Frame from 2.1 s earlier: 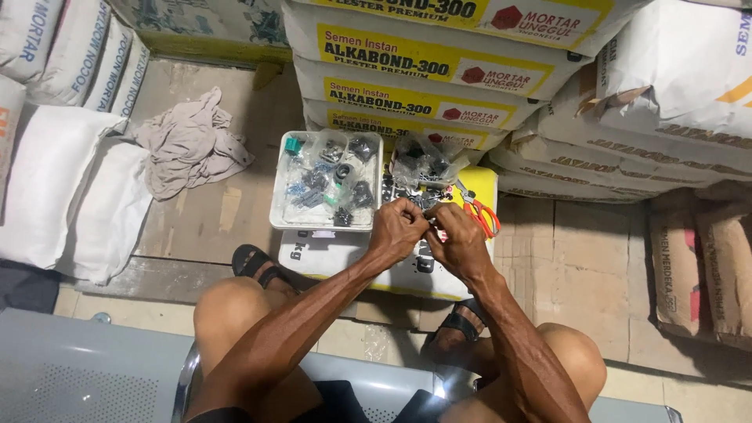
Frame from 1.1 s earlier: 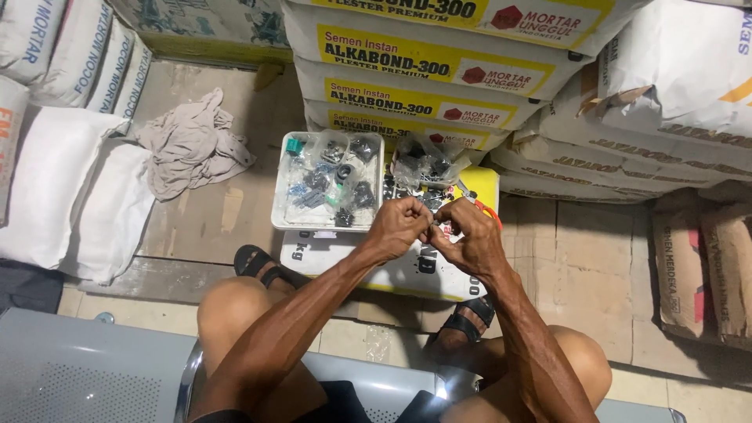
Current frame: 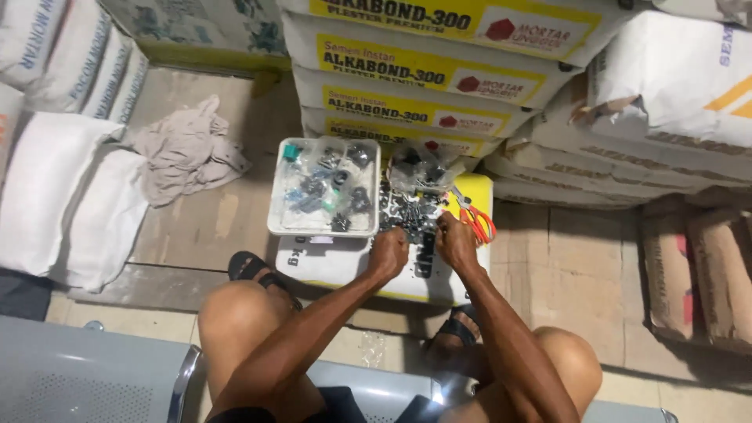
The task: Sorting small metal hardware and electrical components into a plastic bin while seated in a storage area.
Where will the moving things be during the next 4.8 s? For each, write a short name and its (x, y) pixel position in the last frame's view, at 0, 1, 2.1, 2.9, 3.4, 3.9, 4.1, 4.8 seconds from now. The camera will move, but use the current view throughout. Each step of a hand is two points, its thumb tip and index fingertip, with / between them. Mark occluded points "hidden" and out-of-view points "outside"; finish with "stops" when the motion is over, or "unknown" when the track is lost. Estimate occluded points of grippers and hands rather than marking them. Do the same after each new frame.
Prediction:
left hand: (406, 245)/(404, 246) (394, 252)/(394, 253) (407, 213)/(409, 209) (407, 212)/(414, 210) (416, 212)/(426, 210) (401, 248)/(401, 251) (393, 260)/(394, 257) (404, 243)/(404, 244)
right hand: (440, 233)/(440, 225) (439, 238)/(440, 232) (429, 229)/(422, 219) (430, 228)/(423, 219) (430, 220)/(429, 206) (429, 227)/(431, 224) (425, 233)/(429, 229) (421, 233)/(416, 228)

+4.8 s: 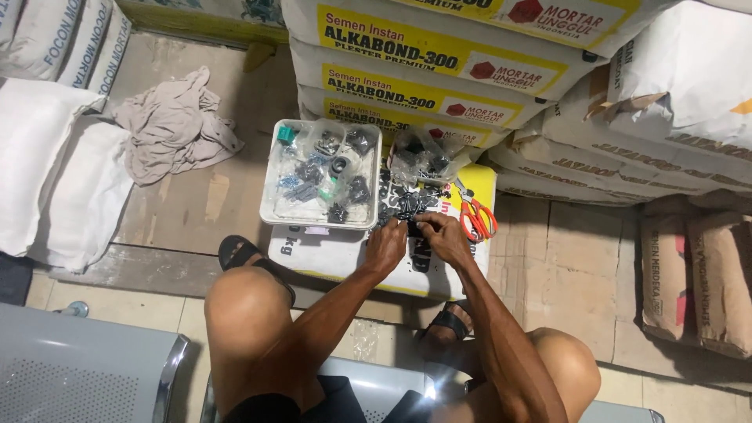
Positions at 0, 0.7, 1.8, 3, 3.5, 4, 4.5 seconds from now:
left hand: (402, 233)/(402, 234) (403, 211)/(403, 210) (417, 218)/(421, 215) (409, 245)/(412, 247) (410, 223)/(416, 216) (422, 207)/(422, 212) (426, 205)/(425, 205)
right hand: (421, 224)/(416, 218) (432, 231)/(427, 213) (431, 221)/(423, 213) (424, 211)/(420, 199) (433, 215)/(433, 207) (437, 208)/(441, 197) (430, 218)/(429, 208)

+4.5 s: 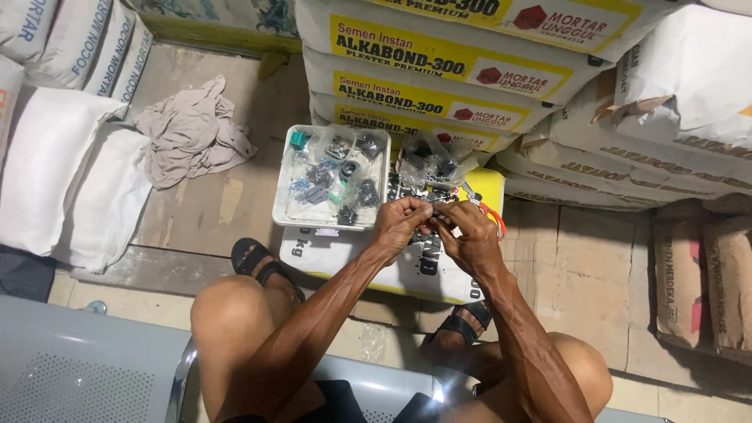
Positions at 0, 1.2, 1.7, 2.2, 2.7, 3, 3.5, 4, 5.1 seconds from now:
left hand: (432, 208)/(431, 209) (409, 235)/(413, 237) (391, 238)/(394, 236) (395, 237)/(394, 237) (410, 233)/(414, 230) (420, 228)/(425, 226) (420, 229)/(422, 234) (418, 225)/(417, 226) (409, 237)/(414, 237)
right hand: (436, 221)/(435, 211) (456, 246)/(458, 239) (431, 243)/(429, 235) (432, 230)/(434, 223) (421, 225)/(422, 221) (439, 223)/(436, 218) (429, 233)/(431, 227) (432, 232)/(433, 223) (441, 226)/(442, 222)

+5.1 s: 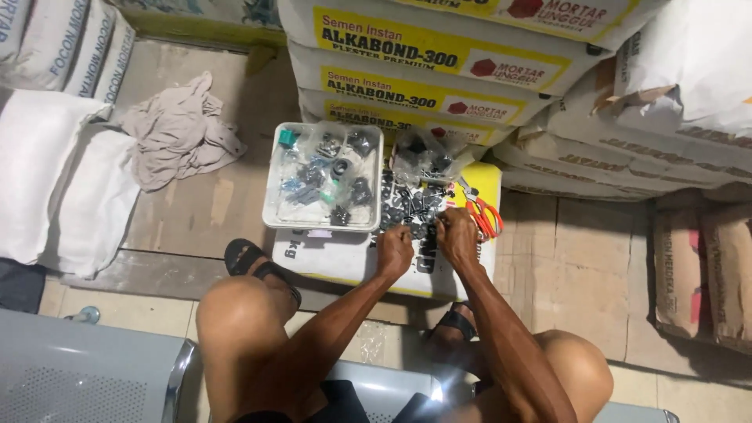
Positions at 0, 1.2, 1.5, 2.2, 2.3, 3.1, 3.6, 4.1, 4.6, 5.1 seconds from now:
small metal hardware piece: hidden hidden (431, 214) (425, 232) (426, 234) (427, 237) (424, 241) hidden hidden hidden
left hand: (408, 237)/(412, 236) (414, 239)/(419, 237) (421, 218)/(424, 213) (424, 228)/(425, 229) (424, 231)/(424, 233) (422, 234)/(426, 235) (418, 237)/(419, 237) (406, 232)/(409, 237) (402, 231)/(407, 233) (423, 220)/(422, 220)
right hand: (440, 225)/(440, 220) (432, 218)/(434, 218) (438, 214)/(437, 218) (429, 236)/(430, 230) (427, 238)/(428, 233) (429, 241)/(430, 241) (425, 244)/(429, 248) (434, 223)/(435, 221) (413, 224)/(414, 222) (430, 221)/(427, 214)

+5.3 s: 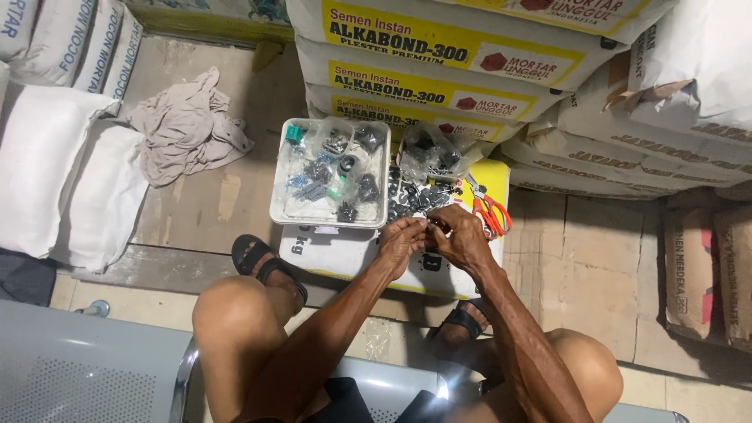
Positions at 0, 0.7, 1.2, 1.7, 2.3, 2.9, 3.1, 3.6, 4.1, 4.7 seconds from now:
small metal hardware piece: hidden hidden hidden hidden (429, 220) (440, 233) (440, 226) (437, 237) (442, 229) (439, 234)
left hand: (427, 220)/(425, 220) (421, 227)/(423, 227) (421, 234)/(424, 227) (417, 231)/(420, 232) (427, 219)/(428, 222) (436, 229)/(435, 229) (437, 224)/(440, 220) (434, 229)/(436, 229) (441, 229)/(442, 225) (430, 231)/(434, 229)
right hand: (433, 226)/(427, 218) (440, 246)/(440, 245) (440, 218)/(439, 215) (426, 215)/(425, 213) (437, 223)/(433, 218) (439, 240)/(442, 235) (442, 230)/(443, 228) (435, 243)/(443, 234) (439, 235)/(440, 232) (440, 235)/(448, 239)

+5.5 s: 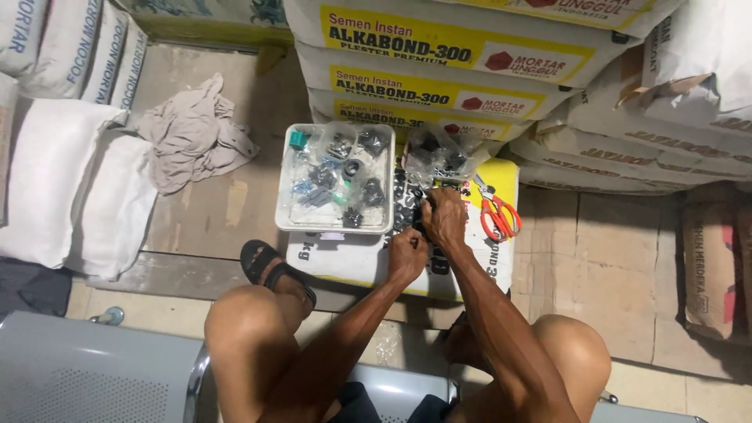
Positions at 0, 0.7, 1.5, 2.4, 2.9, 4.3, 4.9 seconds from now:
small metal hardware piece: hidden (437, 222) (437, 220) (445, 239) (444, 238) hidden hidden
left hand: (420, 240)/(424, 243) (431, 221)/(434, 216) (432, 219)/(434, 216) (437, 237)/(438, 235) (439, 237)/(442, 233) (426, 244)/(431, 246) (439, 226)/(443, 224)
right hand: (425, 203)/(428, 198) (441, 222)/(437, 217) (440, 225)/(439, 213) (442, 246)/(445, 238) (448, 245)/(447, 238) (468, 212)/(470, 207) (460, 229)/(458, 217)

